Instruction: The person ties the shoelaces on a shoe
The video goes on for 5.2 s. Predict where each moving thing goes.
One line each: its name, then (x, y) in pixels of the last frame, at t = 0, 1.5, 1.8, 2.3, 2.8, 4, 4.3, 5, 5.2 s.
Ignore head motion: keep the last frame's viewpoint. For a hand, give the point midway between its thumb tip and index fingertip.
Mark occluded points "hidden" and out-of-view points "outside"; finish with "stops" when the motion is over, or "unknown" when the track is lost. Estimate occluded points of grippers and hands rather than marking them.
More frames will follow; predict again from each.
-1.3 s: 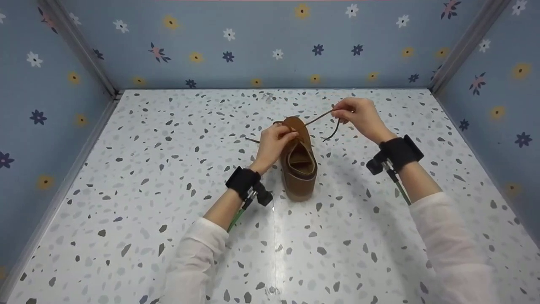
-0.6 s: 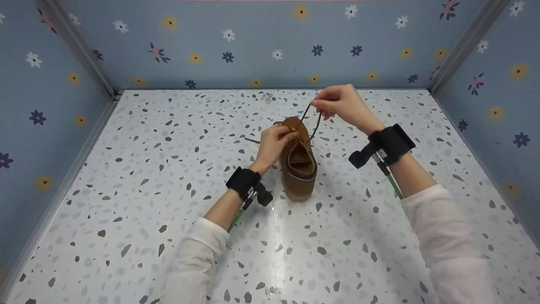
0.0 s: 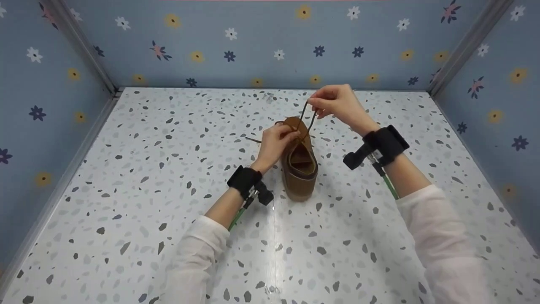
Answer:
brown shoelace: (298, 129) (299, 131) (298, 131) (298, 133) (298, 134) (300, 136) (301, 138) stops
left hand: (292, 130) (291, 129) (291, 130) (291, 129) (290, 130) (291, 134) (291, 139) (294, 145) (294, 146)
right hand: (305, 98) (308, 127) (305, 133) (298, 136) (295, 135) (299, 127) (295, 128) (291, 136) (294, 134)

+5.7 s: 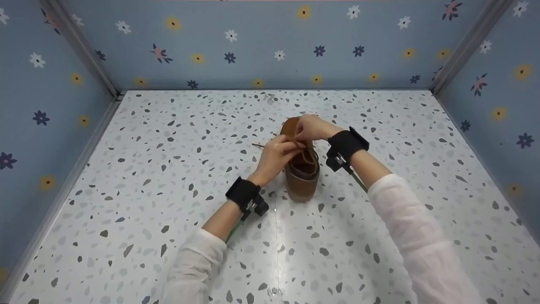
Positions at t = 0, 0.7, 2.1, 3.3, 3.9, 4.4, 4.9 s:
left hand: (295, 146) (295, 145) (292, 135) (289, 133) (285, 135) stops
right hand: (292, 136) (290, 119) (311, 119) (336, 118) (345, 120) (350, 121) (356, 120)

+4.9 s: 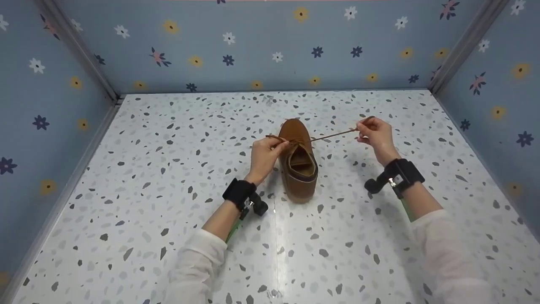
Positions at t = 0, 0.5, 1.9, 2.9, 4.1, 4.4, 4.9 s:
right hand: (355, 121) (361, 123) (366, 128) (343, 128) (338, 124) unknown

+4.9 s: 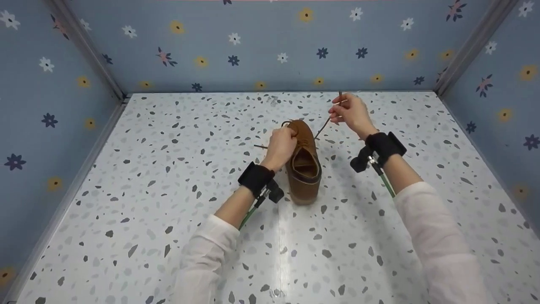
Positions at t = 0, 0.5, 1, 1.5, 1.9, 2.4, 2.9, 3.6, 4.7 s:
left hand: (287, 136) (288, 137) (287, 136) (290, 136) (291, 134) (291, 134) (291, 134) (279, 127) (271, 136)
right hand: (330, 102) (304, 91) (274, 103) (286, 107) (297, 116) (295, 128) stops

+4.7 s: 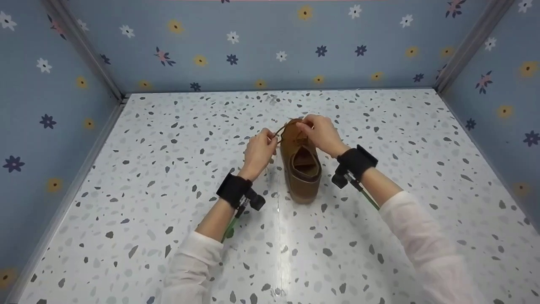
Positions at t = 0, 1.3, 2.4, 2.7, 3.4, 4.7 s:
brown shoelace: (295, 133) (298, 143) (302, 145) (303, 144) (302, 143) (303, 139)
left hand: (270, 135) (298, 154) (325, 170) (329, 178) (292, 137) (296, 132)

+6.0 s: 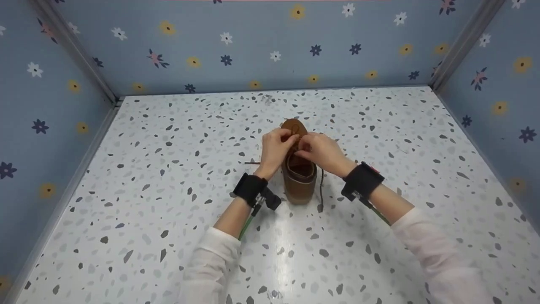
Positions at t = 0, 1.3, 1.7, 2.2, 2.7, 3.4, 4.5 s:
right hand: (293, 148) (314, 146) (309, 142) (300, 142) (298, 141) (299, 141) (294, 135)

